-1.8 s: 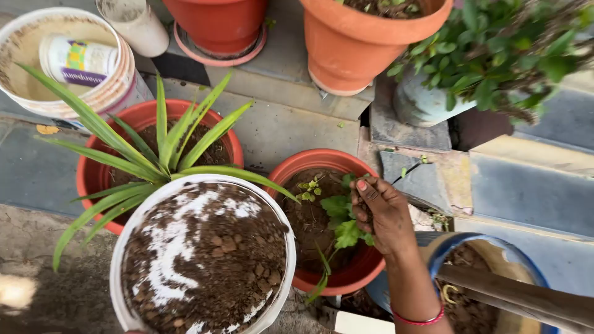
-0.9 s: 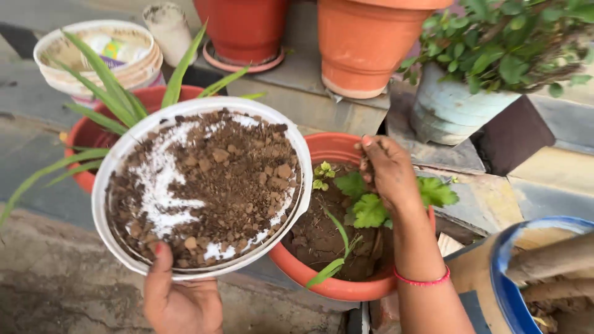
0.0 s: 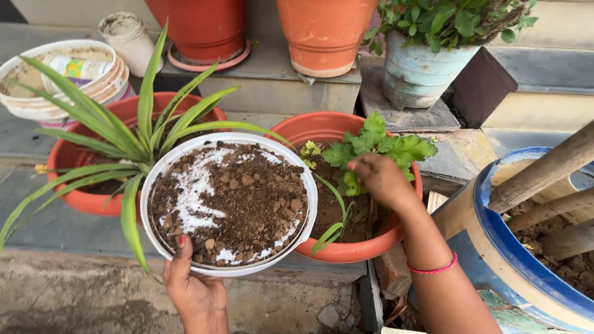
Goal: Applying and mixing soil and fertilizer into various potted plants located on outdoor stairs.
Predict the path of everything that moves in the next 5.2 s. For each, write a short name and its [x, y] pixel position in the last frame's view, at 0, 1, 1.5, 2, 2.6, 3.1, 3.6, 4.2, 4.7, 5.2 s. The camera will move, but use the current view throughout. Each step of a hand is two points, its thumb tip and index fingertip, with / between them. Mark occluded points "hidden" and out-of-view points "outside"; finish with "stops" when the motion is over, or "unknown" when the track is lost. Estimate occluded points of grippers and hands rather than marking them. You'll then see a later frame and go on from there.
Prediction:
white round tray of soil: [229, 203] [229, 157] [231, 157] [271, 156] [240, 152] [206, 165] [209, 163] [213, 167] stops
left hand: [182, 241]/[179, 225] [192, 189]/[188, 172] [212, 196]/[205, 176] [240, 193]/[242, 175] [222, 189]/[220, 172] [195, 204]/[187, 182] [189, 202]/[176, 180] [195, 204]/[185, 181] [198, 201]/[191, 181] [202, 202]/[195, 184]
right hand: [354, 161]/[353, 170] [347, 108]/[345, 117] [343, 118]/[343, 126] [342, 121]/[335, 115] [339, 117]/[340, 115] [309, 129]/[313, 141] [309, 143]/[311, 149] [337, 126]/[339, 131] [303, 169]/[303, 175] [321, 180]/[322, 183]

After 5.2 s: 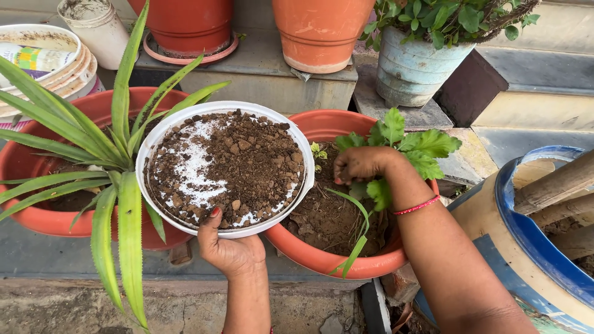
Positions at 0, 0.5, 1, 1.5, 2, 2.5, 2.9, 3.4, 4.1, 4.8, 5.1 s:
white round tray of soil: [225, 169] [223, 168] [225, 167] [230, 157] stops
left hand: [215, 213]/[202, 190] [214, 211]/[206, 192] [214, 212]/[207, 192] [277, 247]/[201, 265] [229, 195]/[194, 158] [200, 171]/[229, 155] [297, 166]/[307, 139] [352, 191]/[362, 180] [370, 174]/[383, 165] [373, 160]/[378, 160] [368, 153]/[365, 142]
right hand: [337, 182]/[338, 184] [346, 177]/[344, 175] [345, 183]/[337, 183] [321, 166]/[323, 170] [250, 136]/[252, 123] [234, 148]/[248, 147] [313, 129]/[318, 135] [380, 147]/[379, 156] [416, 132]/[404, 137] [390, 142]/[381, 143] [389, 142]/[381, 149]

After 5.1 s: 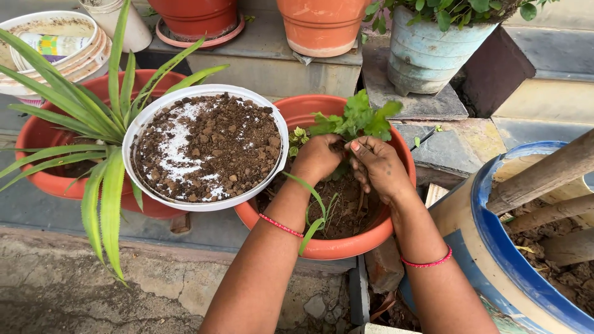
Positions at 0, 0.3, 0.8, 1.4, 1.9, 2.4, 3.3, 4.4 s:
left hand: [342, 151]/[342, 141] [347, 155]/[351, 154] [340, 161]/[355, 160] [349, 198]/[354, 191] [333, 169]/[318, 134] [334, 145]/[337, 130] [326, 121]/[327, 110] [316, 119]/[318, 108]
right hand: [355, 143]/[348, 150] [346, 150]/[341, 154] [333, 86]/[327, 85] [335, 100]/[332, 102] [324, 106]/[324, 115] [351, 76]/[340, 99] [328, 117]/[325, 115] [319, 138]/[316, 136]

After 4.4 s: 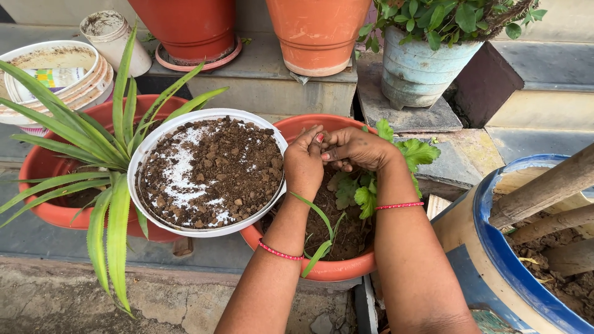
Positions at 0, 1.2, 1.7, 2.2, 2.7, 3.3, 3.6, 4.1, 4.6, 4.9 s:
left hand: [320, 137]/[322, 126] [307, 136]/[309, 134] [314, 126]/[317, 145] [325, 140]/[322, 135] [282, 145]/[285, 146] [213, 199]/[214, 196] [201, 202]/[204, 192] [177, 196]/[188, 180] [177, 193]/[181, 165] [181, 196]/[187, 167]
right hand: [324, 156]/[321, 154] [332, 134]/[332, 143] [322, 130]/[324, 142] [323, 114]/[325, 142] [313, 172]/[306, 169] [306, 162]/[314, 176] [317, 187]/[300, 183] [312, 143]/[311, 138] [231, 199]/[198, 170] [230, 187]/[222, 175]

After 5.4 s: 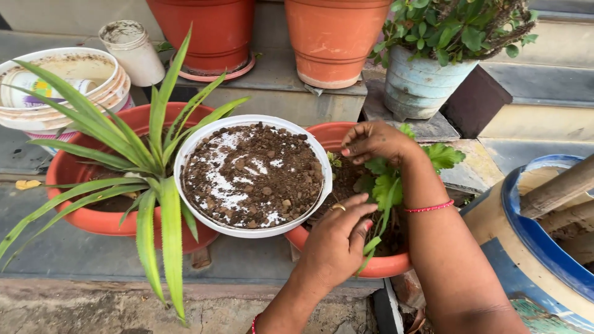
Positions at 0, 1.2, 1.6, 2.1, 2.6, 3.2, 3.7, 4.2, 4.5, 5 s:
left hand: [361, 223]/[370, 203] [349, 209]/[341, 189] [354, 206]/[347, 200] [361, 213]/[354, 214] [352, 203]/[345, 195] [346, 204]/[341, 192] [348, 206]/[340, 203] [357, 201]/[343, 211] [357, 201]/[343, 210] [348, 205]/[345, 194]
right hand: [349, 155]/[345, 150] [360, 197]/[343, 187] [360, 192]/[343, 183] [352, 134]/[343, 131] [354, 141]/[354, 146] [346, 177]/[335, 176] [346, 199]/[337, 199] [341, 144]/[342, 151] [348, 125]/[358, 139] [331, 148]/[327, 142]

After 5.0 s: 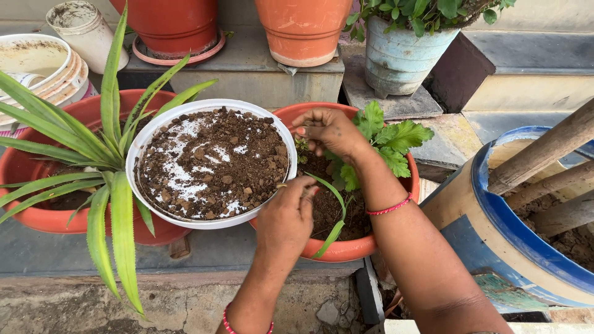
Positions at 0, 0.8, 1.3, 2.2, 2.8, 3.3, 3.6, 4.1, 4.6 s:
left hand: [312, 193]/[309, 182] [236, 191]/[237, 159] [236, 187]/[234, 158] [231, 182]/[235, 159] [241, 193]/[233, 163] [240, 168]/[237, 151] [236, 159]/[238, 139] [378, 125]/[389, 112] outside
right hand: [298, 133]/[294, 128] [271, 175]/[244, 159] [271, 154]/[255, 141] [255, 171]/[242, 153] [253, 198]/[234, 159] [267, 157]/[251, 147] [296, 158]/[275, 144] [432, 148]/[414, 122] outside

